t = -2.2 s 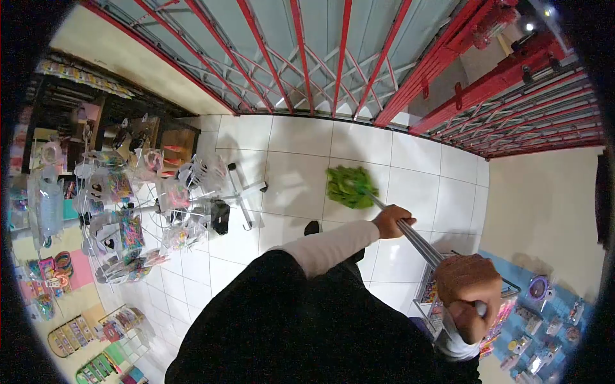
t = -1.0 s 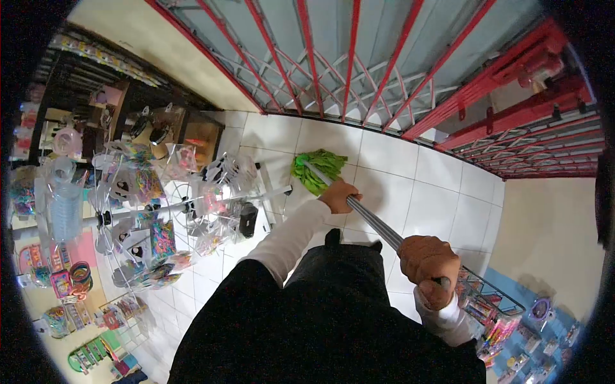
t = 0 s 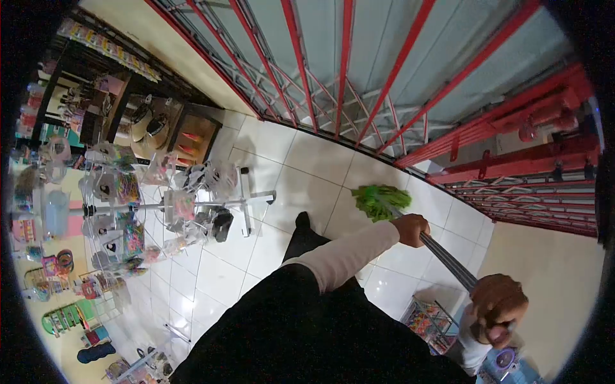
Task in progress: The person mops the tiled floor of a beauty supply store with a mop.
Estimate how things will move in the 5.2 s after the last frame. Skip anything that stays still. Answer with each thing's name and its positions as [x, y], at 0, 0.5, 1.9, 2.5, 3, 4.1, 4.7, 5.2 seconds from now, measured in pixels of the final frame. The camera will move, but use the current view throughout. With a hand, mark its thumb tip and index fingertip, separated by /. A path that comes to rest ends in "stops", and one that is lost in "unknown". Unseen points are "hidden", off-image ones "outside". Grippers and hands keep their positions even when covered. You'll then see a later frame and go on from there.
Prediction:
green mop with metal handle: [400, 215] [286, 138] [259, 120] [267, 140] [267, 132] [257, 136] [251, 126] [331, 204]
left hand: [425, 241]/[421, 237] [328, 172]/[325, 170] [300, 146]/[292, 150] [306, 159]/[298, 166] [306, 148]/[298, 156] [293, 155]/[286, 163] [285, 142]/[278, 150] [380, 220]/[369, 226]
right hand: [493, 331]/[488, 322] [390, 161]/[391, 193] [281, 186]/[292, 185] [289, 231]/[310, 225] [305, 206]/[319, 207] [279, 210]/[295, 205] [268, 185]/[280, 182] [346, 336]/[362, 343]

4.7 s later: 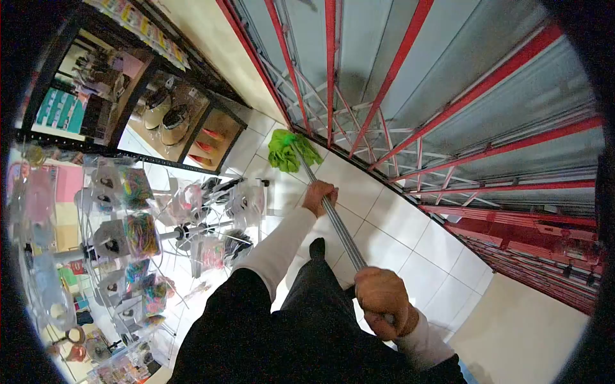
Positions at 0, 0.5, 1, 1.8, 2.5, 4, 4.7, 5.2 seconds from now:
green mop with metal handle: [314, 180] [403, 309] [392, 305] [286, 162] [277, 125] [275, 152] [259, 153] [245, 148]
left hand: [336, 189]/[327, 197] [420, 298]/[409, 301] [419, 317]/[414, 307] [300, 167]/[290, 169] [294, 132]/[285, 138] [288, 156]/[284, 160] [276, 160]/[274, 162] [285, 170]/[282, 172]
right hand: [365, 312]/[377, 309] outside unknown

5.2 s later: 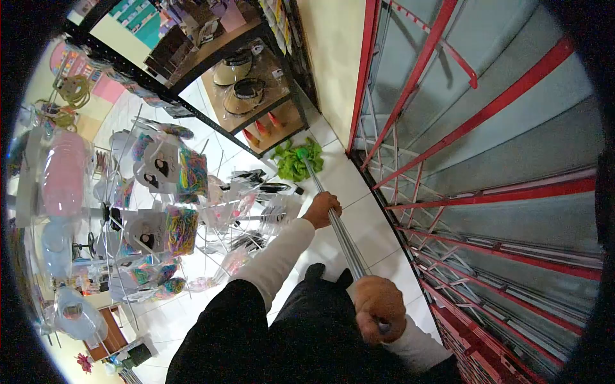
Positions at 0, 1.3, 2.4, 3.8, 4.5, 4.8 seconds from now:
green mop with metal handle: [322, 191] [332, 209] [349, 237] [335, 334] outside outside
left hand: [337, 213]/[334, 214] [336, 204]/[330, 206] [345, 232]/[343, 231] [360, 325]/[361, 320] [345, 367]/[346, 365] outside
right hand: [360, 311]/[372, 315] [378, 290]/[384, 297] [444, 285]/[438, 295] outside outside outside

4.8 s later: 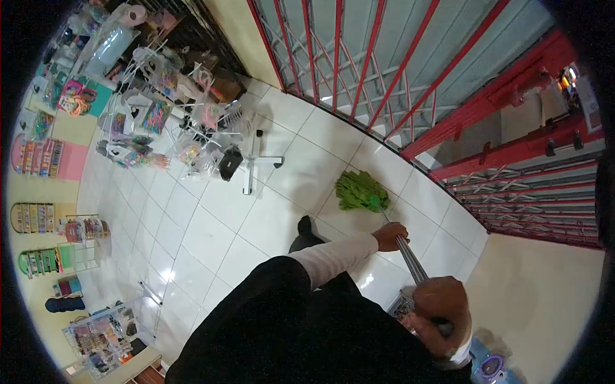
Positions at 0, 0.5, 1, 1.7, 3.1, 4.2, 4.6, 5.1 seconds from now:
green mop with metal handle: [389, 222] [314, 215] [256, 221] [354, 260] [283, 105] [296, 120] [292, 130] [295, 102]
left hand: [406, 242]/[402, 238] [351, 239]/[350, 234] [277, 226]/[279, 224] [369, 278]/[368, 273] [311, 130]/[300, 131] [313, 130]/[311, 131] [307, 142]/[305, 144] [311, 121]/[305, 121]
right hand: [417, 323]/[438, 322] [361, 334]/[387, 326] [242, 305]/[261, 306] [317, 358]/[327, 364] [253, 131]/[275, 133] [276, 119]/[286, 135] [259, 136]/[272, 147] [281, 87]/[293, 110]

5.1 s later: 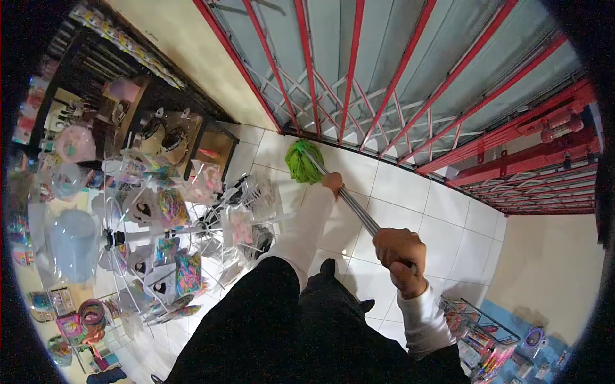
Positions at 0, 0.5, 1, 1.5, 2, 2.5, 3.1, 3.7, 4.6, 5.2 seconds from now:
green mop with metal handle: [341, 191] [345, 211] [333, 193] [349, 220] [402, 297] [343, 228] [324, 181] [319, 182] [380, 276] [372, 259]
left hand: [342, 184]/[335, 186] [339, 200]/[334, 199] [333, 193]/[328, 190] [345, 205]/[340, 208] [416, 274]/[412, 282] [336, 201]/[335, 204] [323, 183]/[319, 182] [320, 180]/[315, 183] [398, 262]/[398, 255] [365, 226]/[359, 223]
right hand: [395, 264]/[396, 266] [398, 300]/[404, 298] [373, 264]/[382, 266] [397, 318]/[407, 313] unknown

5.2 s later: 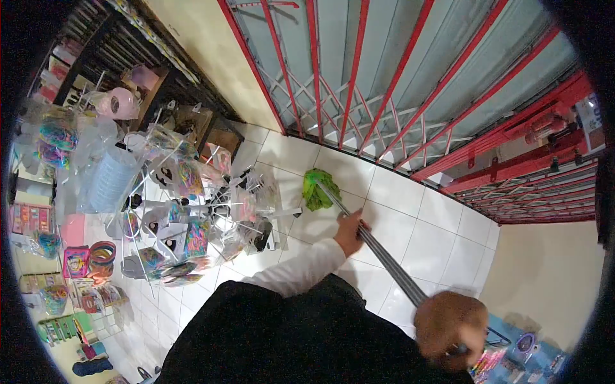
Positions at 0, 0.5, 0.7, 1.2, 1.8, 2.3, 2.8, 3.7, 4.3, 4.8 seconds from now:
green mop with metal handle: [362, 230] [384, 254] [392, 265] [349, 203] [340, 183] [330, 176] [346, 203] [343, 184] [402, 292] [403, 251]
left hand: [358, 212]/[353, 211] [422, 258]/[427, 269] [429, 265]/[435, 280] [348, 185]/[349, 192] [343, 179]/[341, 181] [336, 170]/[333, 174] [348, 190]/[345, 195] [343, 181]/[342, 179] [418, 281]/[420, 289] [398, 236]/[398, 239]

